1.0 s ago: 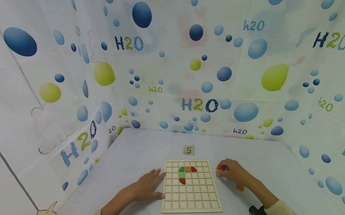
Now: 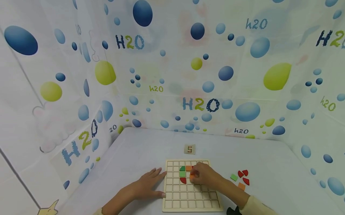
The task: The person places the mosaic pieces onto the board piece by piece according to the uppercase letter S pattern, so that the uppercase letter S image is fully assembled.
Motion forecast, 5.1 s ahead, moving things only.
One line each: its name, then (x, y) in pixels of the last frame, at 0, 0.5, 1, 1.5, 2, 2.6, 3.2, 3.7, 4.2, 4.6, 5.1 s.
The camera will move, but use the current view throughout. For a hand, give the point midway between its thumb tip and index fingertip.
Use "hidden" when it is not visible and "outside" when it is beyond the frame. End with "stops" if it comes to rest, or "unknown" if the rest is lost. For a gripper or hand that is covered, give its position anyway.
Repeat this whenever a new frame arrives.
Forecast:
red quarter-circle tile: (245, 173) (245, 173) (245, 173) (245, 173) (245, 173) (245, 173) (244, 171) (244, 170) (244, 169) (236, 166) (211, 174)
right hand: (186, 179) (183, 181) (185, 182) (184, 183) (203, 172) (238, 171) (238, 171) (237, 171) (238, 170) (229, 168) (205, 176)

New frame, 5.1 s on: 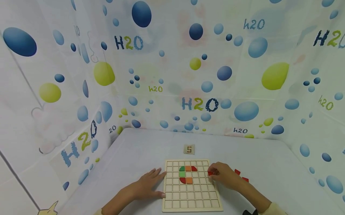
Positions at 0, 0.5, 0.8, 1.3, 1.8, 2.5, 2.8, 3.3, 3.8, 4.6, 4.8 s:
red quarter-circle tile: (210, 173) (197, 180) stops
right hand: (204, 175) (191, 183) (190, 182) (191, 182) (190, 183) (203, 175) (216, 174) (230, 182) (232, 185) stops

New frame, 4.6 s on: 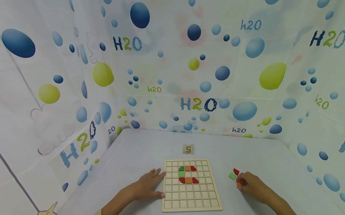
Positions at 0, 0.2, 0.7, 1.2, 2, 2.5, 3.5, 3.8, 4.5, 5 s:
orange square tile: (239, 185) (239, 185) (235, 184) (213, 183) (196, 188) stops
right hand: (232, 185) (232, 185) (229, 184) (206, 183) (191, 190) (191, 190) (236, 180) (237, 180) stops

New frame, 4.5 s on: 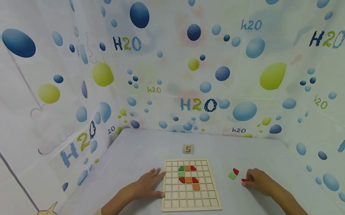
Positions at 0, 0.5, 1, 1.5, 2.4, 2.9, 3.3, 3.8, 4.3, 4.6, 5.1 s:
red quarter-circle tile: (245, 180) (244, 181) (244, 183) (244, 185) (220, 183) (200, 191) (198, 193) stops
right hand: (239, 182) (237, 182) (236, 184) (237, 187) (214, 186) (194, 194) (193, 197) (194, 196) (194, 197) (193, 197) (209, 180)

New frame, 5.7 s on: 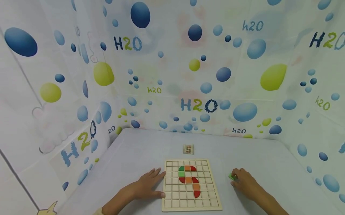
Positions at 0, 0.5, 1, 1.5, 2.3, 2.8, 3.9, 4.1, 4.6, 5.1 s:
light green square tile: (232, 176) (233, 178) (232, 179) (229, 180) (207, 180) (190, 191) (190, 192) stops
right hand: (227, 181) (224, 180) (225, 181) (222, 181) (200, 183) (184, 194) (182, 198) (183, 199) (185, 197) (192, 185)

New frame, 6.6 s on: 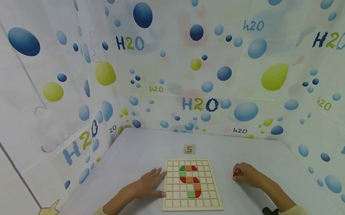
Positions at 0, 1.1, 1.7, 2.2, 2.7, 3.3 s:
red quarter-circle tile: (235, 174) (230, 175) (216, 173) (198, 179) (184, 190) (183, 193)
right hand: (229, 176) (225, 177) (210, 176) (191, 183) (178, 194) (177, 198)

